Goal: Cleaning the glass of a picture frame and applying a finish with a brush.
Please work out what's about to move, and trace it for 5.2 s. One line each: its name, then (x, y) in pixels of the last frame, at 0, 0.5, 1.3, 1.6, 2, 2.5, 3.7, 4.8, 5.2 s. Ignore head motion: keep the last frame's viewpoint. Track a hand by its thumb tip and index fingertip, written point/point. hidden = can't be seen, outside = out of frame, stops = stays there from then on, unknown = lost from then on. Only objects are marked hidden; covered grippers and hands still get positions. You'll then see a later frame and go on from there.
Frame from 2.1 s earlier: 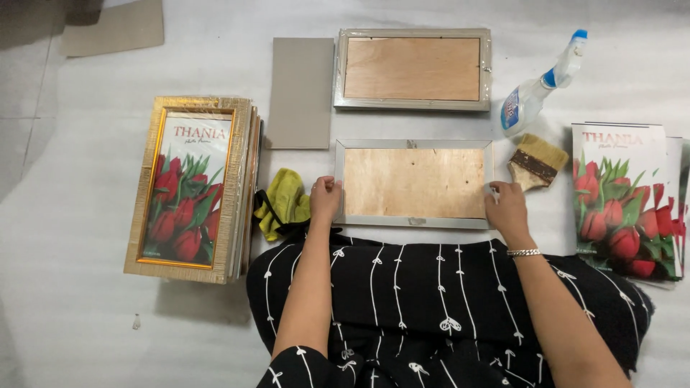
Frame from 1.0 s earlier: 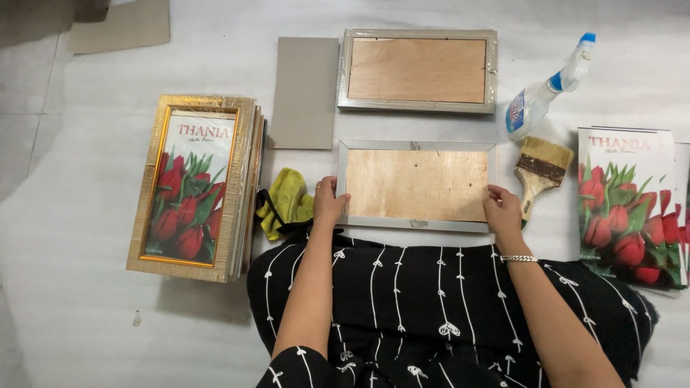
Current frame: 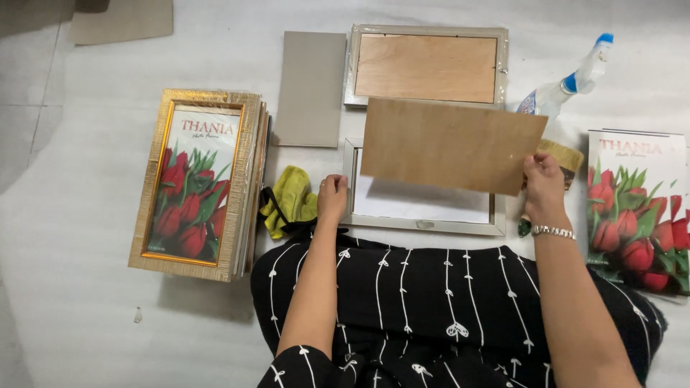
plywood backing board: (451, 145) (433, 101) (427, 102) (430, 106) (425, 102) stops
white paper sheet: (423, 198) (423, 198) (423, 198) (423, 198) (423, 198) (421, 185) (446, 177) (607, 48) (582, 59)
left hand: (347, 179)/(342, 181) (348, 183)/(342, 181) (360, 198)/(341, 180) (359, 198)/(342, 180) (362, 202)/(341, 179) (361, 200)/(339, 177) (357, 185)/(334, 171) (346, 178)/(332, 172) (344, 178)/(331, 172)
right hand: (529, 154)/(534, 152) (506, 103)/(508, 96) (484, 136)/(491, 105) (488, 134)/(483, 113) (482, 188)/(490, 176) (461, 206)/(484, 189) (506, 196)/(509, 187) (581, 117)/(597, 112) (558, 116)/(565, 118)

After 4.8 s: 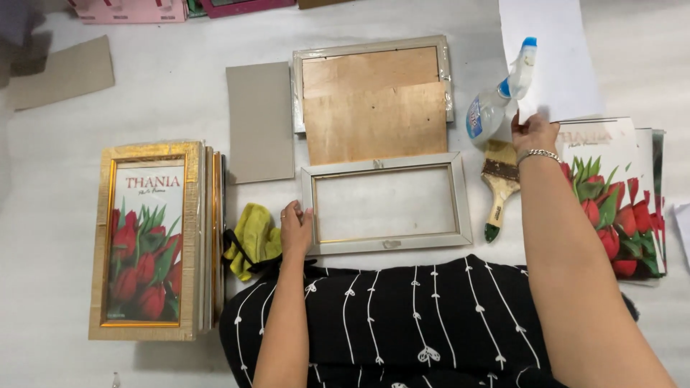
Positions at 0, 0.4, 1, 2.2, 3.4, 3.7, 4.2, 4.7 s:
white paper sheet: (548, 52) (528, 61) (521, 80) stops
wide wooden paintbrush: (501, 178) (501, 178) (501, 178) (509, 192) (478, 148) (459, 219) (336, 226) (342, 214)
left hand: (310, 210)/(297, 205) (309, 211)/(296, 205) (310, 213)/(296, 203) (313, 215)/(301, 206) (316, 213)/(304, 207) (312, 211)/(304, 207) (291, 204)/(303, 207) (283, 205)/(306, 208)
right hand: (538, 117)/(552, 111) (517, 117)/(524, 118) (552, 167)/(552, 166) (516, 186)/(525, 181) (459, 145)/(472, 136) (456, 224)/(449, 214) (328, 230)/(327, 216) (335, 202)/(342, 198)

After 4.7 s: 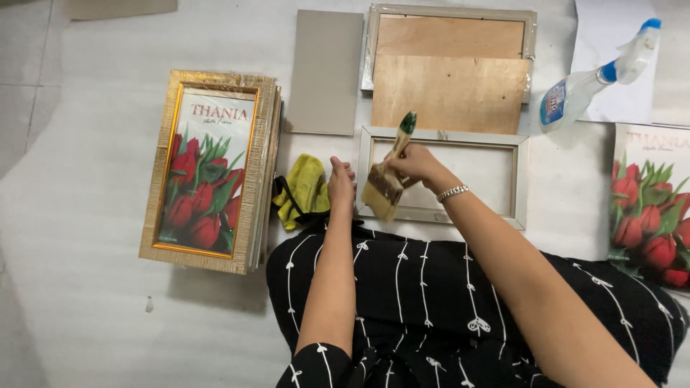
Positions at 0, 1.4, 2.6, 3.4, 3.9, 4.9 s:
wide wooden paintbrush: (388, 177) (392, 146) (434, 169) (401, 184) (561, 191) (561, 199)
right hand: (387, 162)/(392, 160) (398, 142)/(404, 129) (439, 171)/(443, 157) (406, 186)/(411, 170) (545, 198)/(553, 180) (550, 204)/(554, 194)

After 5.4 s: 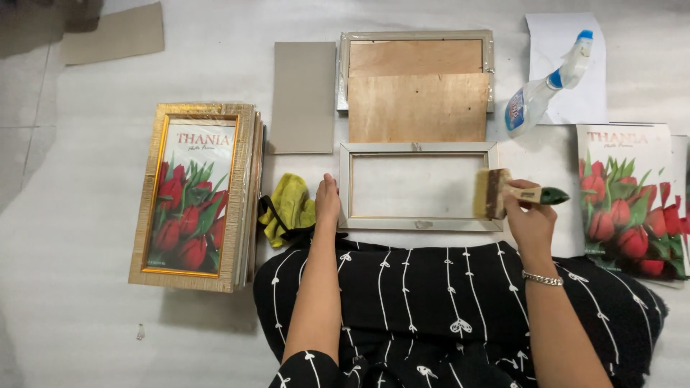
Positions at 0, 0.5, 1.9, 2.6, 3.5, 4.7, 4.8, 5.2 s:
wide wooden paintbrush: (507, 194) (497, 159) (484, 147) (514, 131) (408, 211) (376, 204) (378, 173) (376, 206)
right hand: (506, 194)/(510, 181) (491, 171)/(495, 159) (482, 165)/(484, 149) (506, 148)/(506, 136) (413, 205)/(405, 196) (377, 195)/(371, 186) (379, 171)/(376, 161) (374, 192)/(369, 185)

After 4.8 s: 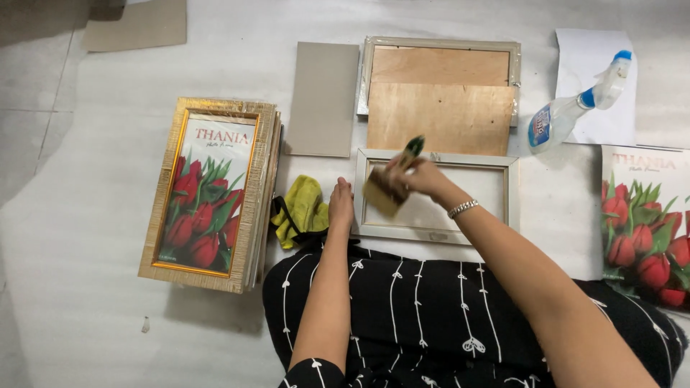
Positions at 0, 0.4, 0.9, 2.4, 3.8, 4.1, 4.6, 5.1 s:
wide wooden paintbrush: (391, 180) (387, 213) (379, 165) (410, 206) (482, 211) (525, 189) (570, 176) (562, 193)
left hand: (340, 178)/(352, 188) (336, 178)/(351, 186) (335, 178)/(350, 188) (313, 180)/(329, 177) (317, 179)/(333, 179) (318, 179)/(334, 181) (320, 181)/(335, 181) (327, 181)/(337, 184)
right hand: (392, 178)/(390, 168) (387, 200)/(382, 191) (378, 159)/(379, 145) (409, 204)/(410, 193) (479, 211)/(479, 195) (509, 189)/(512, 176) (548, 191)/(544, 178) (551, 199)/(540, 185)

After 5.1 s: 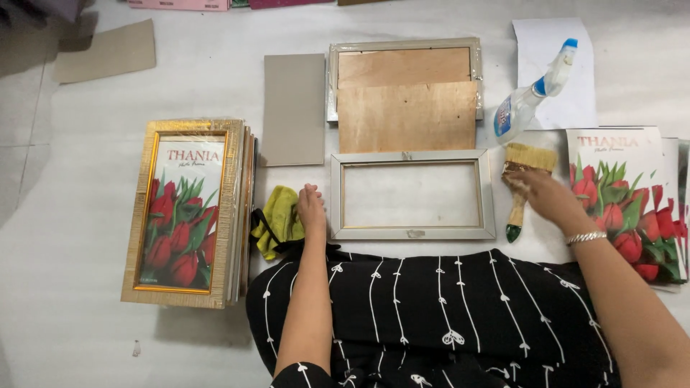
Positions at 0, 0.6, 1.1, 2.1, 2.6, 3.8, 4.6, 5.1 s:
spray bottle with blue nozzle: (524, 105) (532, 111) (522, 197) (467, 222) (524, 113) (516, 114) stops
yellow cloth with black trim: (277, 221) (277, 221) (277, 221) (277, 221) (277, 221) (362, 209) (473, 214) (350, 203)
left hand: (307, 186)/(318, 189) (323, 193)/(322, 194) (323, 193)/(323, 193) (328, 192)/(325, 193) (324, 194)/(323, 194) (330, 200)/(353, 204) (327, 198)/(300, 188) (329, 193)/(299, 187)
right hand: (528, 185)/(517, 173) (540, 98)/(564, 88) (524, 151)/(523, 148) (432, 189)/(449, 179) (530, 94)/(564, 74) (356, 217)/(360, 189) (480, 221)/(471, 215) (351, 224)/(343, 205)

